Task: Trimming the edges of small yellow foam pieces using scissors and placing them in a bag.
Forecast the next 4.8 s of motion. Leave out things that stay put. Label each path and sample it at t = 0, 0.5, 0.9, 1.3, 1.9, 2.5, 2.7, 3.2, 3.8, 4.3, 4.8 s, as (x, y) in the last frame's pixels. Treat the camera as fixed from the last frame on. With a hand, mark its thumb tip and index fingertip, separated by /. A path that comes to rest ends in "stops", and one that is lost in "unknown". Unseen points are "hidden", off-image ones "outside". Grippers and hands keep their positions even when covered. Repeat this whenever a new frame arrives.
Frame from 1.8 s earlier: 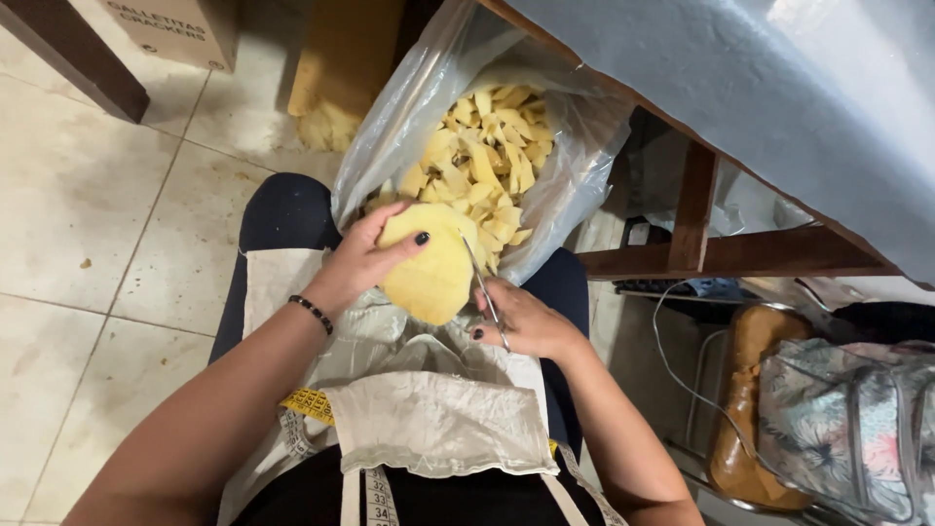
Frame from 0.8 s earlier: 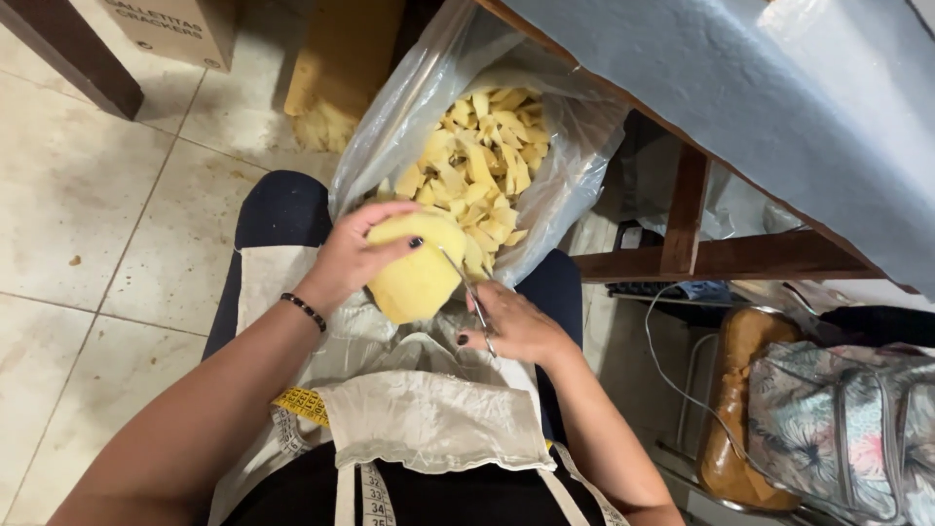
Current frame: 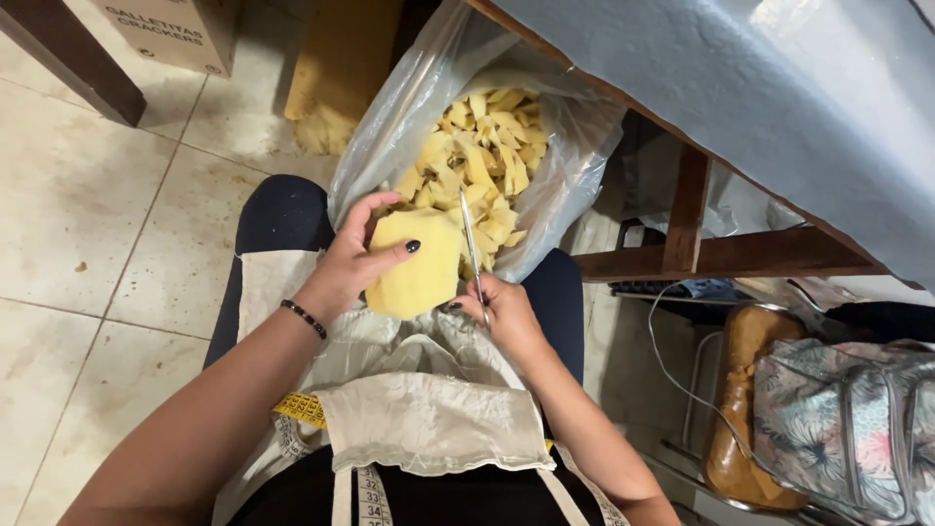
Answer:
rounded yellow foam block: (413, 262) (392, 228) (379, 241) (435, 231) (451, 217) (433, 216) (427, 214) (435, 236) (421, 217) (427, 242) (424, 233)
metal scissors: (475, 260) (500, 252) (505, 294) (493, 290) (484, 245) (472, 244) (471, 247) (466, 264) (470, 248) (464, 271) (462, 260)
left hand: (416, 247)/(393, 197) (383, 207)/(373, 191) (372, 217)/(356, 199) (449, 216)/(435, 172) (488, 206)/(453, 166) (479, 208)/(444, 169) (465, 201)/(439, 160) (472, 229)/(460, 192) (465, 210)/(441, 172) (459, 234)/(459, 212) (468, 232)/(458, 209)
right hand: (454, 301)/(473, 307) (476, 310)/(483, 304) (501, 340)/(478, 318) (469, 337)/(491, 301) (461, 282)/(484, 285) (454, 278)/(473, 286) (454, 292)/(469, 289) (441, 301)/(469, 288) (453, 289)/(469, 294) (447, 309)/(471, 297) (447, 294)/(469, 296)

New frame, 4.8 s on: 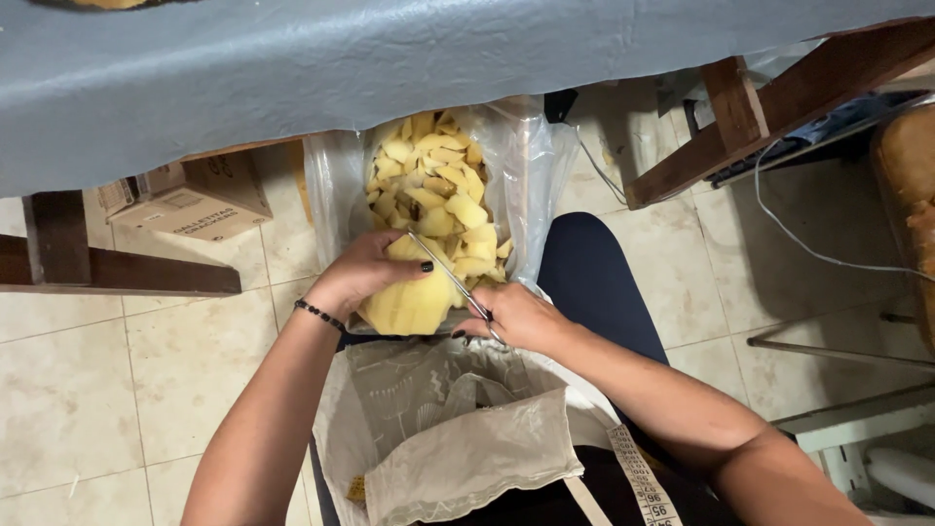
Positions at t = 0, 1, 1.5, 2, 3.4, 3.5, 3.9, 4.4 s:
rounded yellow foam block: (408, 288) (394, 293) (549, 282) (568, 267) (465, 296) stops
metal scissors: (460, 288) (511, 289) (618, 257) (632, 259) (464, 246) (465, 238) (466, 231) (532, 235)
thin yellow foam scrap: hidden (455, 268) (455, 268) (447, 251) (424, 217) (423, 213) (416, 221) hidden
left hand: (435, 271)/(425, 248) (407, 283)/(390, 236) (436, 292)/(439, 267) (437, 247)/(444, 239) (408, 223)/(372, 188) (407, 219)/(370, 188) (406, 208)/(368, 183) (421, 240)/(399, 204)
right hand: (460, 327)/(486, 315) (488, 317)/(492, 299) (573, 301)/(578, 275) (586, 275)/(582, 248) (471, 305)/(487, 282) (473, 296)/(491, 275) (477, 279)/(499, 276) (530, 279)/(525, 273)

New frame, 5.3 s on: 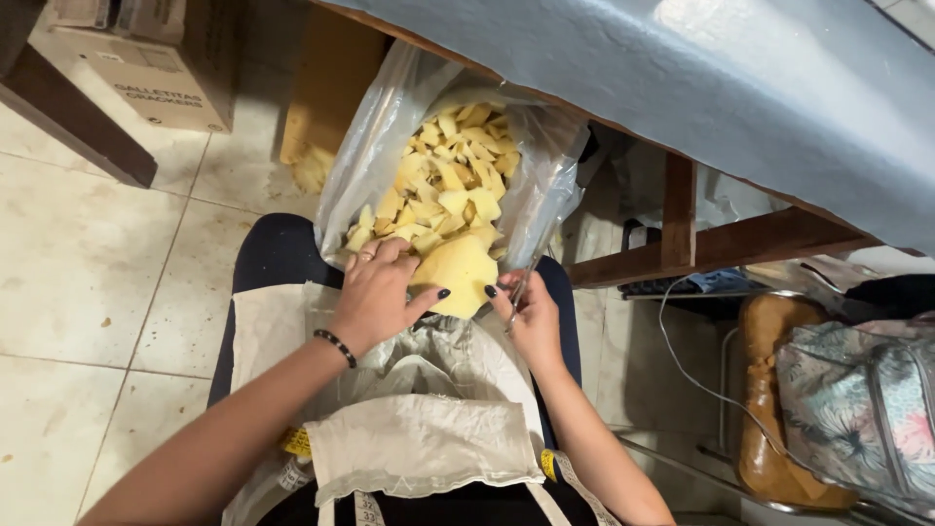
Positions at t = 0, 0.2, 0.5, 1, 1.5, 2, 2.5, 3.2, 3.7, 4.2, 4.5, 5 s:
rounded yellow foam block: (454, 276) (451, 271) (425, 259) (415, 254) (404, 248) (410, 255) (396, 248) (411, 254) (398, 244) (404, 248) (405, 253) (391, 245)
metal scissors: (523, 285) (538, 274) (493, 284) (467, 260) (484, 261) (469, 271) (477, 261) (458, 277) (482, 279) (493, 311) (472, 273) (466, 256)
left hand: (435, 294)/(415, 263) (450, 283)/(420, 229) (439, 265)/(418, 209) (423, 245)/(407, 208) (402, 240)/(398, 199) (411, 247)/(402, 207) (396, 242)/(387, 204) (410, 244)/(400, 210) (402, 234)/(387, 198) (400, 255)/(375, 201) (410, 268)/(394, 207) (392, 253)/(376, 202)
right hand: (490, 291)/(507, 281) (493, 292)/(507, 285) (463, 326)/(486, 289) (454, 304)/(484, 282) (472, 299)/(495, 291) (460, 319)/(485, 301) (464, 311)/(486, 307) (446, 324)/(467, 318) (469, 335)/(487, 329) (470, 353)/(493, 313) (458, 325)/(483, 285) (457, 301)/(481, 295)

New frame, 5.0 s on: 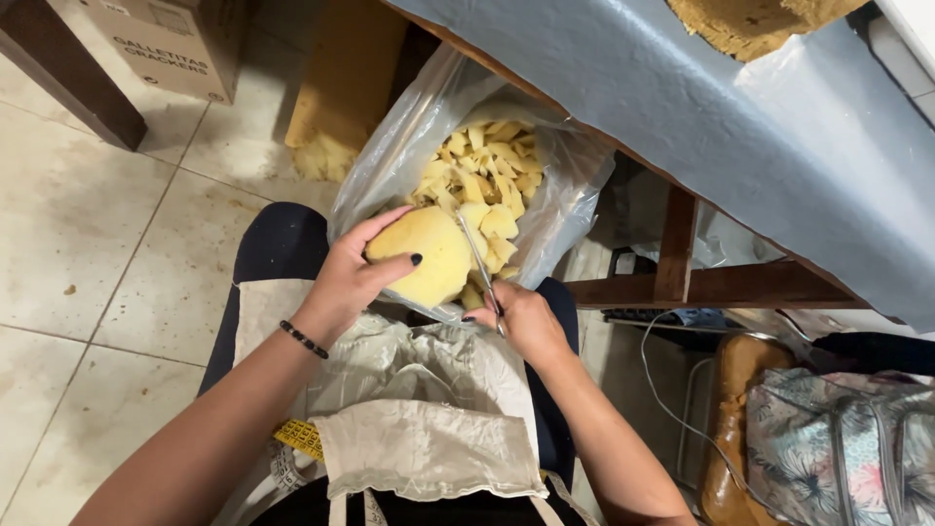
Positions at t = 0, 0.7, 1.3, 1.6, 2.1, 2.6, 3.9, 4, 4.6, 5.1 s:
rounded yellow foam block: (421, 256) (419, 259) (409, 247) (422, 251) (420, 235) (401, 235) (544, 302) (544, 301) (497, 308) (441, 214)
metal scissors: (482, 270) (475, 288) (491, 285) (482, 291) (482, 270) (528, 279) (599, 304) (597, 304) (556, 299) (524, 288)
left hand: (423, 265)/(409, 209) (418, 267)/(408, 212) (406, 255)/(387, 204) (423, 265)/(397, 214) (425, 245)/(390, 205) (391, 237)/(362, 199) (388, 369)/(373, 369) (384, 374)/(371, 373) (437, 328)/(443, 294) (431, 225)/(407, 190)
right hand: (469, 315)/(493, 311) (460, 336)/(485, 325) (482, 322)/(489, 322) (462, 345)/(493, 305) (465, 315)/(492, 311) (517, 311)/(500, 299) (560, 327)/(552, 331) (559, 327)/(552, 330) (525, 327)/(531, 332) (500, 312)/(503, 288)

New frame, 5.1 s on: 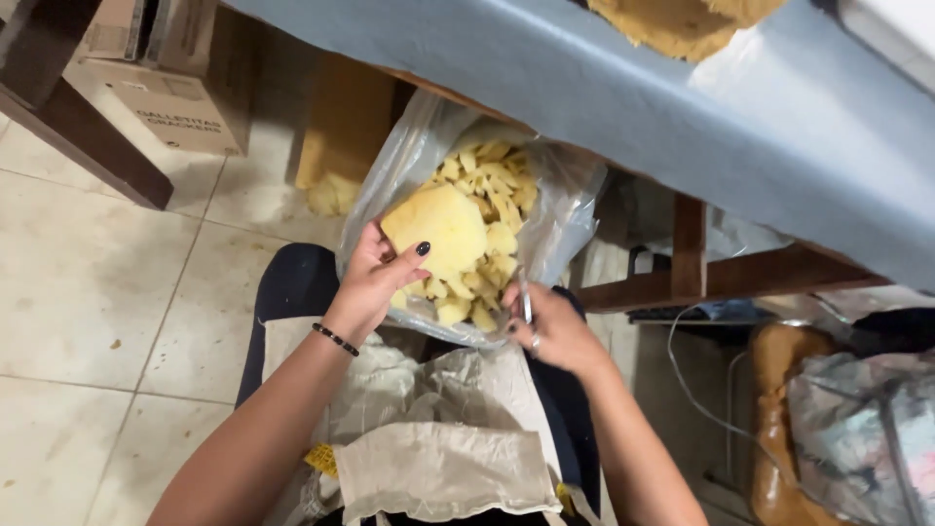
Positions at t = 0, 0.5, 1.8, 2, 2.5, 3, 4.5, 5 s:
rounded yellow foam block: (435, 234) (432, 227) (427, 230) (425, 230) (426, 232) (437, 242) (426, 242) (470, 283)
metal scissors: (524, 297) (487, 262) (479, 276) (486, 270) (491, 282) (487, 276) (551, 194) (542, 257)
left hand: (426, 245)/(402, 215) (434, 246)/(406, 218) (448, 256)/(413, 231) (441, 255)/(404, 232) (440, 257)/(403, 231) (441, 274)/(399, 237) (438, 275)/(386, 233) (464, 315)/(436, 253)
right hand: (503, 323)/(506, 299) (466, 305)/(487, 304) (460, 317)/(483, 315) (467, 309)/(482, 315) (471, 334)/(504, 294) (467, 326)/(501, 295) (532, 218)/(519, 178) (520, 268)/(509, 236)

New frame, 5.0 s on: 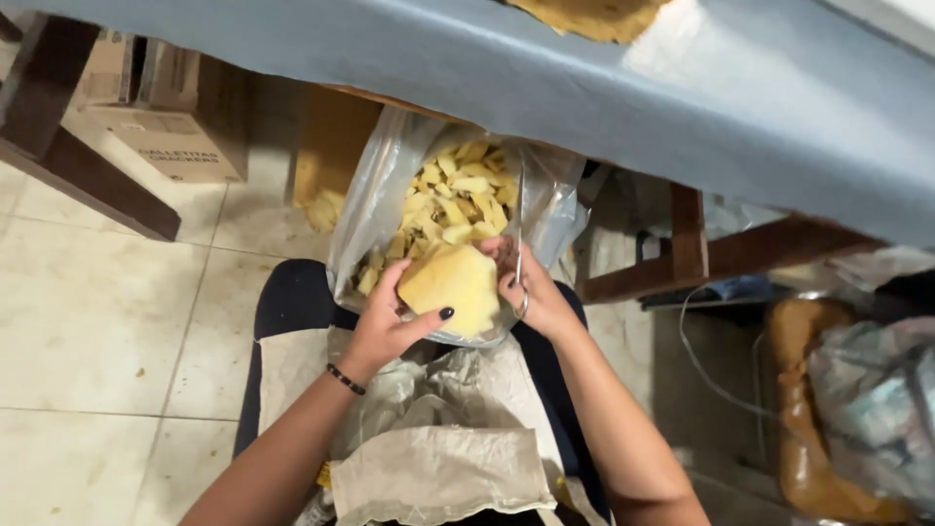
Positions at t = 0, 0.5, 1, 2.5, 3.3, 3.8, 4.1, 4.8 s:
rounded yellow foam block: (450, 288) (421, 247) (514, 199) (534, 281) (528, 284) (443, 334) (409, 311) (411, 292)
metal scissors: (519, 256) (555, 273) (580, 278) (587, 281) (588, 282) (487, 297) (497, 342) (468, 295)
left hand: (445, 320)/(416, 262) (402, 261)/(420, 242) (503, 210)/(512, 184) (451, 196)/(438, 188) (433, 306)/(455, 280) (441, 346)/(434, 287) (399, 318)/(385, 278) (420, 287)/(401, 254)
right hand: (497, 269)/(486, 238) (528, 302)/(515, 264) (534, 286)/(549, 271) (526, 297)/(548, 273) (522, 301)/(549, 270) (460, 347)/(471, 289) (478, 390)/(490, 343) (463, 346)/(485, 338)

